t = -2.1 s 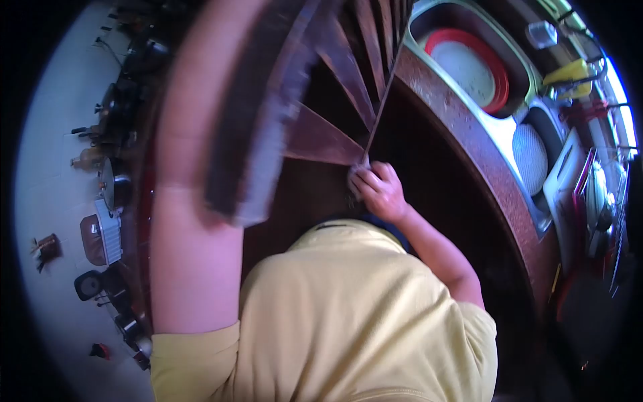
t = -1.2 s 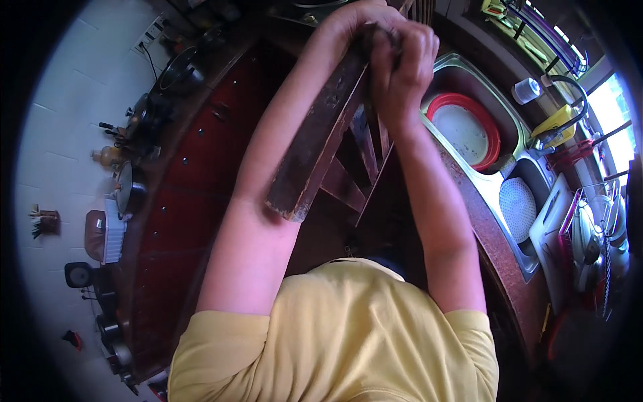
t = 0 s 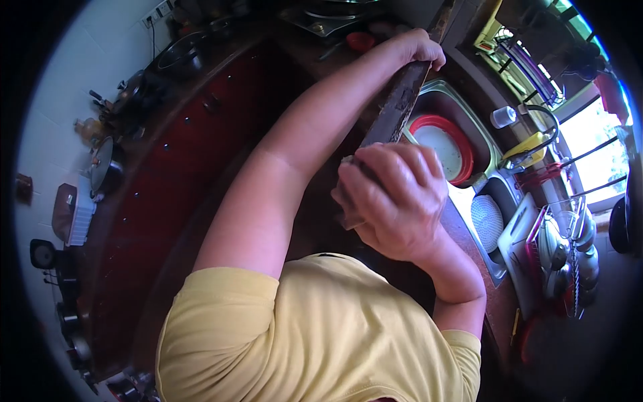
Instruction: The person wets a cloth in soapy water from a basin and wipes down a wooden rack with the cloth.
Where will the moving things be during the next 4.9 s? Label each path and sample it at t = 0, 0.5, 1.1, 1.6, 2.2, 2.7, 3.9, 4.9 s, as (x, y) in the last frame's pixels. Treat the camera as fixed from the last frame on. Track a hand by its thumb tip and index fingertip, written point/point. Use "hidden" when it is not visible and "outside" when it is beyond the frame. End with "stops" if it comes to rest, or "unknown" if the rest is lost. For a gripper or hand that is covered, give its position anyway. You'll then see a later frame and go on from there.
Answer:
slatted wooden rack: (394, 113) (403, 114) (404, 123) (419, 139) (395, 122) (386, 158) (413, 70) (406, 66)
gray-brown cloth: (350, 181) (430, 49) (425, 61) (433, 197) (395, 176) (371, 101) (390, 40) (397, 33)
left hand: (438, 68)/(434, 68) (424, 32)/(440, 40) (422, 31)/(433, 42) (442, 44)/(442, 56) (421, 29)/(423, 46) (415, 30)/(431, 55) (350, 98)/(347, 71) (332, 75)/(335, 58)
right hand: (345, 195)/(346, 171) (415, 51)/(418, 44) (425, 60)/(422, 52) (417, 177)/(447, 153) (386, 194)/(380, 189) (373, 125)/(380, 106) (352, 68)/(371, 59) (382, 41)/(384, 37)

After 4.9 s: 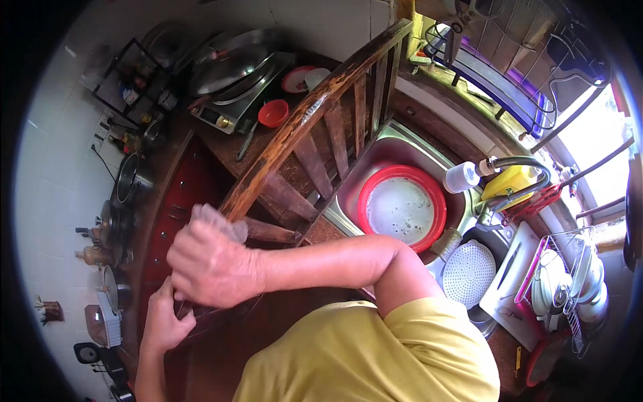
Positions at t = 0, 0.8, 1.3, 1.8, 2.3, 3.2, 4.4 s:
slatted wooden rack: (281, 201) (289, 191) (280, 209) (274, 198) (263, 211) (258, 228) (251, 219)
gray-brown cloth: (216, 223) (353, 42) (287, 103) (341, 29) (333, 104) (332, 150) (297, 129)
left hand: (188, 308)/(183, 287) (245, 228)/(233, 189) (208, 292)/(193, 267) (201, 283)/(185, 255) (201, 284)/(184, 254) (199, 284)/(185, 259) (200, 291)/(184, 270)
right hand: (188, 290)/(191, 272) (334, 32)/(346, 32) (249, 163)/(267, 148) (343, 21)/(348, 27) (336, 106)/(341, 109) (340, 139)/(346, 141) (296, 134)/(302, 125)

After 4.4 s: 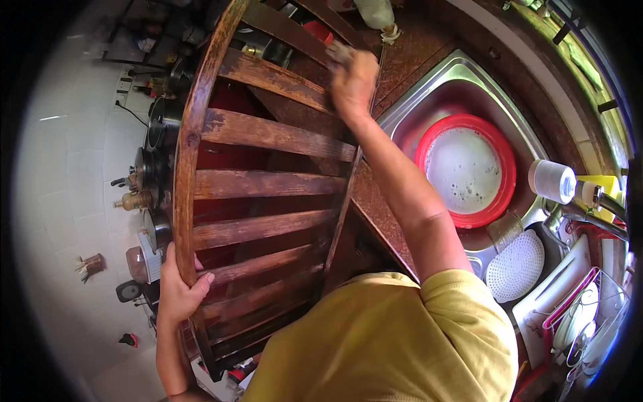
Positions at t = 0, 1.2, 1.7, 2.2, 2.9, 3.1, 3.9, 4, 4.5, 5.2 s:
slatted wooden rack: (271, 183) (265, 199) (265, 199) (267, 203) (264, 202) (271, 209) (268, 225) (267, 224) (266, 208) (258, 211)
gray-brown cloth: (338, 58) (343, 108) (345, 112) (265, 132) (324, 140) (358, 155) (343, 144) (339, 142) (323, 148) (317, 189)
right hand: (336, 65)/(345, 54) (348, 109)/(353, 103) (348, 114)/(348, 105) (277, 137)/(272, 121) (331, 141)/(330, 135) (371, 135)/(358, 127) (335, 148)/(351, 131) (329, 154)/(342, 131) (320, 151)/(321, 141) (319, 192)/(323, 180)

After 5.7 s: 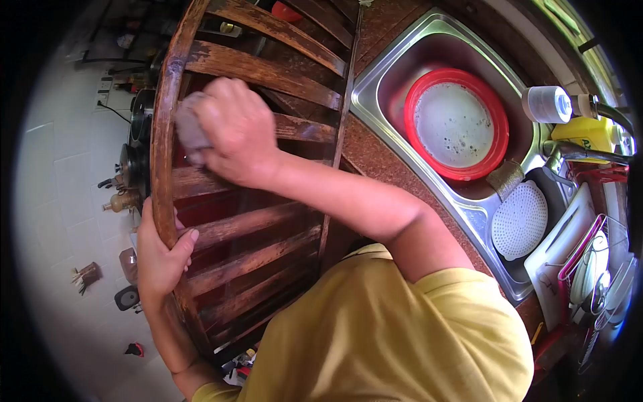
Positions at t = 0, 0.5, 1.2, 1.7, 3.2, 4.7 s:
slatted wooden rack: (251, 156) (249, 151) (257, 129) (265, 136) (245, 197) (236, 197)
gray-brown cloth: (192, 126) (319, 113) (285, 92) (186, 79) (167, 176) (276, 210)
left hand: (192, 232)/(172, 205) (185, 207)/(171, 172) (166, 86)/(182, 109) (166, 92)/(185, 116) (160, 92)/(177, 98) (159, 95)/(171, 106)
right hand: (203, 143)/(198, 112) (324, 113)/(327, 101) (289, 93)/(288, 82) (212, 93)/(206, 64) (186, 178)/(180, 174) (283, 211)/(283, 207)

